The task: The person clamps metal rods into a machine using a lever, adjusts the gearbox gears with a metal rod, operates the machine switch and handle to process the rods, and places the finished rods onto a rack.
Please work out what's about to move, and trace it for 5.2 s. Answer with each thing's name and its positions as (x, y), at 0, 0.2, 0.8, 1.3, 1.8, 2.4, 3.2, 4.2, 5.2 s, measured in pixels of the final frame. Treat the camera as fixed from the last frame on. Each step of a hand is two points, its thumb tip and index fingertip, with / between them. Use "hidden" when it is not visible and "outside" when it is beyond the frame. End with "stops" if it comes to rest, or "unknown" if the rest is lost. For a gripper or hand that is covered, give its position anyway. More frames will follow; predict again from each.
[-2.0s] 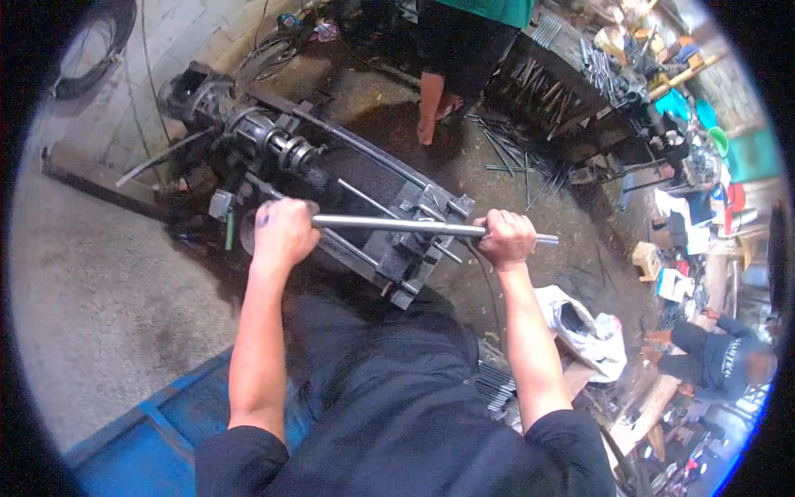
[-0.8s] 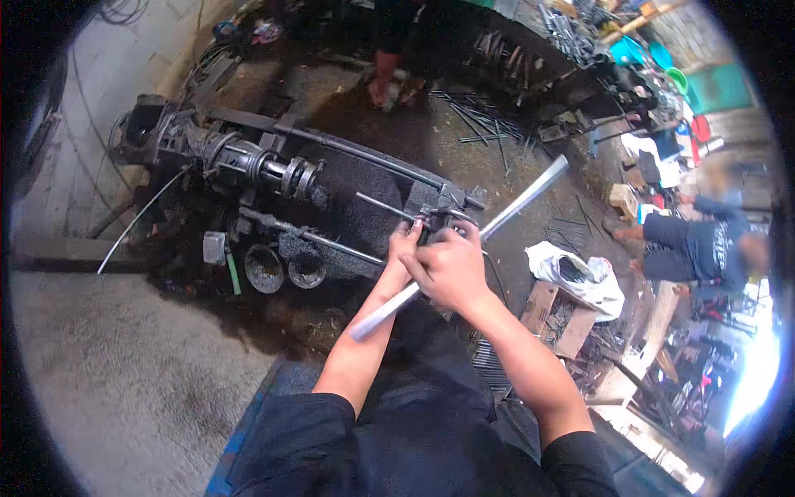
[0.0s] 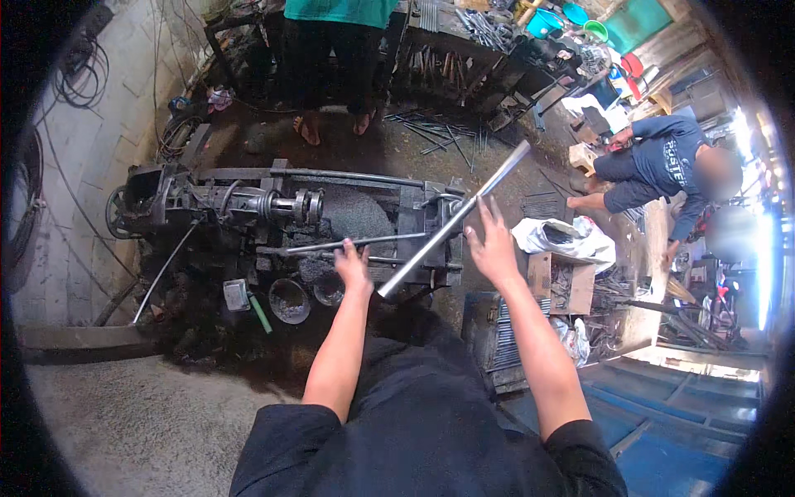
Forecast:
steel rod with shiny ends: (354, 242) (319, 277) (373, 202) (455, 187) (475, 202) (501, 223) (549, 304) (527, 345) (519, 324)
left hand: (345, 239)/(348, 241) (307, 276)/(312, 278) (321, 223)/(346, 181) (202, 235)/(308, 97) (477, 214)/(462, 171) (475, 211)/(475, 198) (534, 312)/(530, 308) (520, 346)/(521, 340) (511, 323)/(506, 316)
right hand: (473, 227)/(481, 198) (447, 294)/(449, 284) (438, 191)/(415, 185) (527, 199)/(506, 192) (528, 207)/(503, 198) (593, 274)/(564, 228) (544, 339)/(552, 332) (513, 346)/(516, 345) (520, 319)/(518, 320)

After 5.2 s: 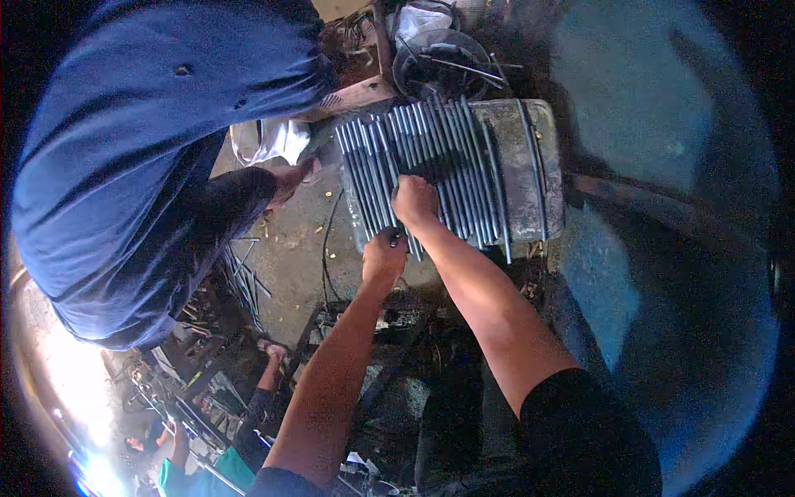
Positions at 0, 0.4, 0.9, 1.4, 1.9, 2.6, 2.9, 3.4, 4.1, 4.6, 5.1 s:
dark steel rod: hidden hidden (492, 175) (518, 179) (387, 417) outside outside outside (294, 426) (299, 414) (293, 417)
left hand: (405, 234)/(396, 234) (404, 235)/(398, 230) (383, 222)/(375, 230) (440, 224)/(433, 227) (281, 346)/(306, 340) outside outside outside (316, 467)/(317, 460) (334, 451)/(337, 450) (333, 448)/(334, 445)
right hand: (398, 189)/(401, 188) (396, 197)/(395, 190) (493, 204)/(502, 189) (522, 218)/(529, 212) (442, 431)/(436, 417) unknown

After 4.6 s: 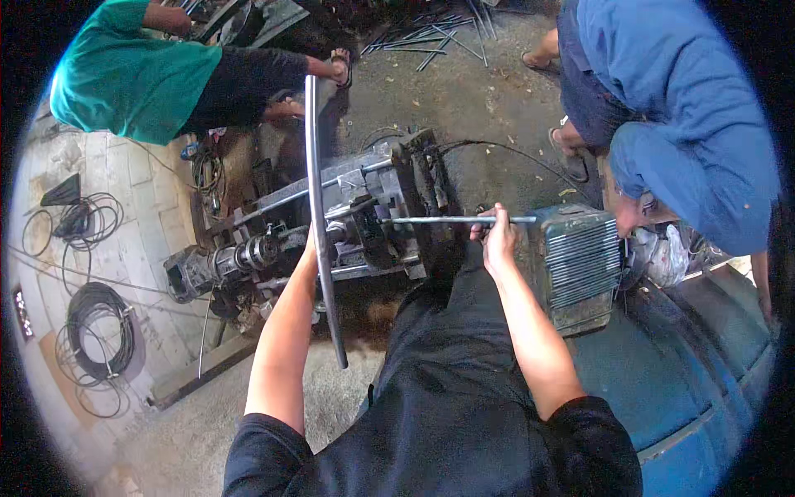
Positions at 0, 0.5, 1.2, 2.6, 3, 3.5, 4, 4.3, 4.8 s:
long steel lever bar: (318, 224) (318, 224) (318, 224) (321, 258) (339, 239) (339, 222) (339, 228) (347, 242) (347, 242)
dark steel rod: (460, 220) (450, 211) (366, 217) (360, 213) (354, 225) stops
left hand: (338, 224)/(342, 226) (346, 223)/(351, 223) (314, 229)/(319, 223) (314, 225)/(329, 223) (338, 303)/(325, 299) (294, 264)/(287, 253) (291, 270)/(281, 256) (397, 295)/(397, 284) (406, 261)/(401, 258)
right hand: (500, 205)/(484, 214) (485, 190)/(470, 202) (381, 190)/(376, 160) (391, 311)/(396, 295) (377, 136)/(369, 129) (427, 169)/(437, 155) (426, 183)/(427, 161) (444, 280)/(447, 272) (422, 266)/(429, 262)

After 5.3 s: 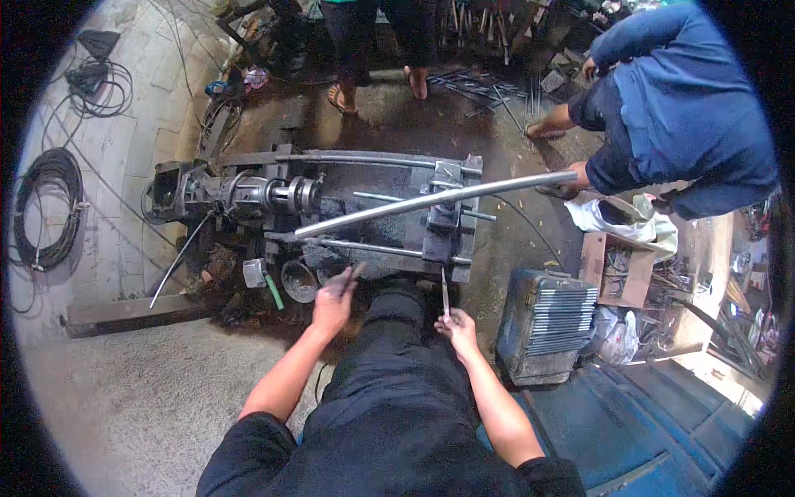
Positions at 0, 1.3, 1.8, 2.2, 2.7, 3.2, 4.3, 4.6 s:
small red-handled brush: (446, 296) (407, 263) (399, 247) (398, 243) (399, 241) (399, 245) (368, 234) (379, 230)
short metal gauge piece: (354, 275) (383, 199) (383, 199) (380, 200) (381, 199) (383, 198) (362, 242) (359, 244)
left hand: (351, 284)/(351, 274) (370, 198)/(373, 196) (370, 198)/(371, 194) (368, 202)/(373, 197) (368, 200)/(367, 195) (368, 200)/(369, 196) (358, 258)/(361, 249) (355, 257)/(358, 250)
right hand: (447, 315)/(443, 310) (408, 281)/(407, 274) (402, 258)/(395, 266) (398, 255)/(391, 261) (400, 254)/(394, 258) (404, 257)/(401, 266) (383, 249)/(385, 243) (385, 248)/(387, 243)

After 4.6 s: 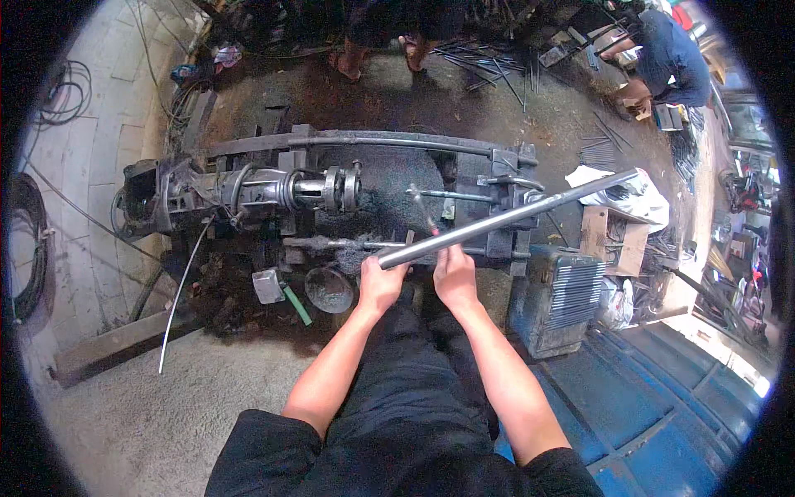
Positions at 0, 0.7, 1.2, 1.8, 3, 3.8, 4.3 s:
small red-handled brush: (431, 225) (444, 227) (439, 223) (443, 221) (427, 227) (482, 286) hidden
short metal gauge piece: (409, 242) (411, 245) (416, 244) (412, 245) (413, 263) (443, 261) hidden
left hand: (407, 259)/(406, 250) (409, 264)/(406, 258) (416, 263)/(410, 255) (410, 263)/(404, 257) (411, 274)/(408, 268) (447, 267)/(444, 269) (458, 263)/(453, 260)
right hand: (442, 246)/(441, 240) (449, 246)/(450, 248) (451, 242)/(452, 245) (449, 243)/(447, 232) (437, 248)/(442, 245) (480, 314)/(481, 299) (455, 296)/(462, 263)

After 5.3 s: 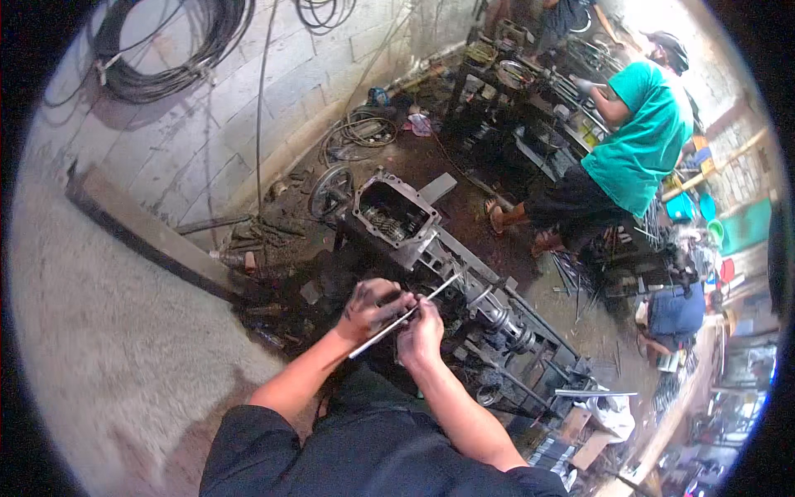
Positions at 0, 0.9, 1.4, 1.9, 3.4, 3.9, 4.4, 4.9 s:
long thin metal rod: (404, 316) (391, 271) (422, 288) (417, 195) (442, 359) (436, 358) (422, 348) (399, 331)
left hand: (402, 318)/(406, 300) (351, 194)/(352, 169) (348, 185)/(349, 166) (350, 189)/(350, 169) (334, 216)/(331, 206) (434, 339)/(444, 329) (432, 328)/(443, 319) (419, 355)/(422, 337)
right hand: (426, 299)/(417, 294) (393, 255)/(400, 244) (427, 295)/(428, 286) (411, 213)/(415, 218) (440, 364)/(442, 354) (438, 357)/(442, 346) (436, 333)/(436, 325) (491, 397)/(495, 387)

